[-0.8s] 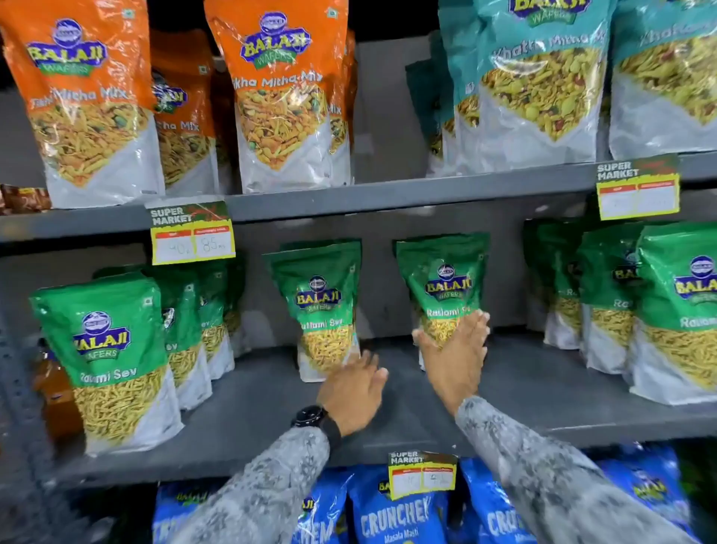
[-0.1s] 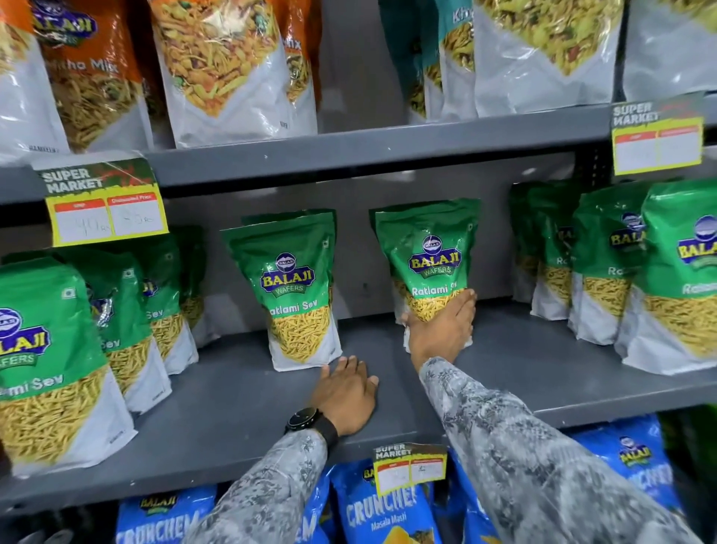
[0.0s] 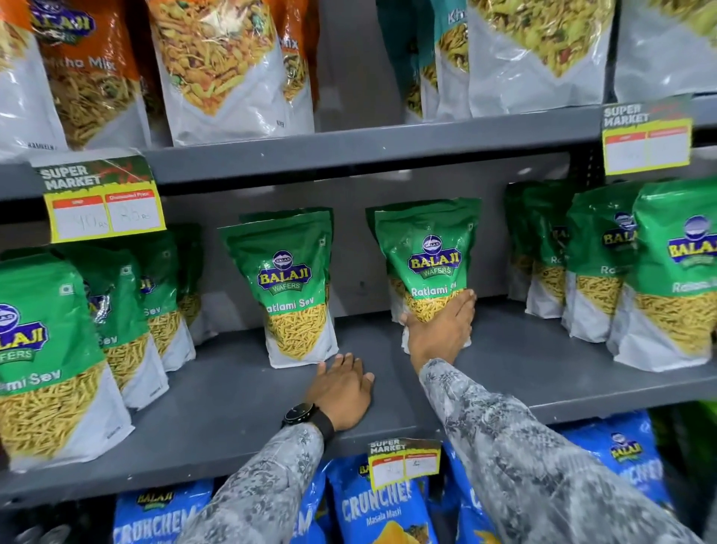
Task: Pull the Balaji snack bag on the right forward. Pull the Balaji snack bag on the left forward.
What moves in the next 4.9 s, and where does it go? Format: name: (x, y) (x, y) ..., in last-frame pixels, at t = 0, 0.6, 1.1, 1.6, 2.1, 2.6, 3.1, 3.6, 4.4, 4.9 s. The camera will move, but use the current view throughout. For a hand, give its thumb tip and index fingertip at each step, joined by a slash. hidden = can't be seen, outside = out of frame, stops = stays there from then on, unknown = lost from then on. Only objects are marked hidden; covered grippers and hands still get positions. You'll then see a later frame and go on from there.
green Balaji Ratlami Sev bag: (432, 273) (472, 295) (493, 306) (497, 310) (495, 310) (480, 300) stops
left hand: (369, 372)/(358, 361) (367, 373)/(358, 364) (367, 373)/(357, 368) (368, 373)/(359, 374) (366, 374)/(356, 380) (365, 373)/(355, 375) (365, 373)/(355, 374) (321, 373)/(314, 361) (225, 391)/(223, 377) (224, 391)/(223, 381)
right hand: (404, 316)/(473, 297) (432, 348)/(518, 321) (449, 363)/(542, 330) (477, 363)/(574, 331) (474, 378)/(557, 337) (454, 368)/(526, 325) (453, 366)/(522, 324) (429, 353)/(508, 311) (254, 332)/(331, 309) (254, 352)/(331, 320)

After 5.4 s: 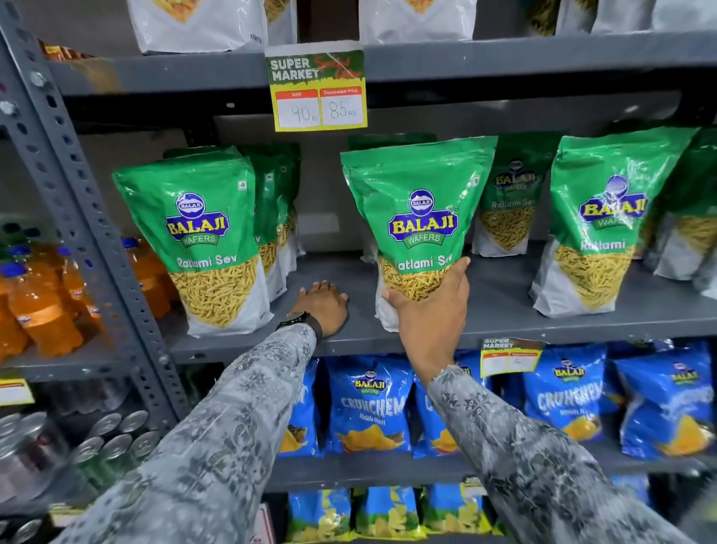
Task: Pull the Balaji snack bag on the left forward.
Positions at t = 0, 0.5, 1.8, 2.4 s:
right hand: (387, 288)/(469, 258) (386, 296)/(477, 265) (401, 292)/(460, 257) (407, 285)/(468, 253)

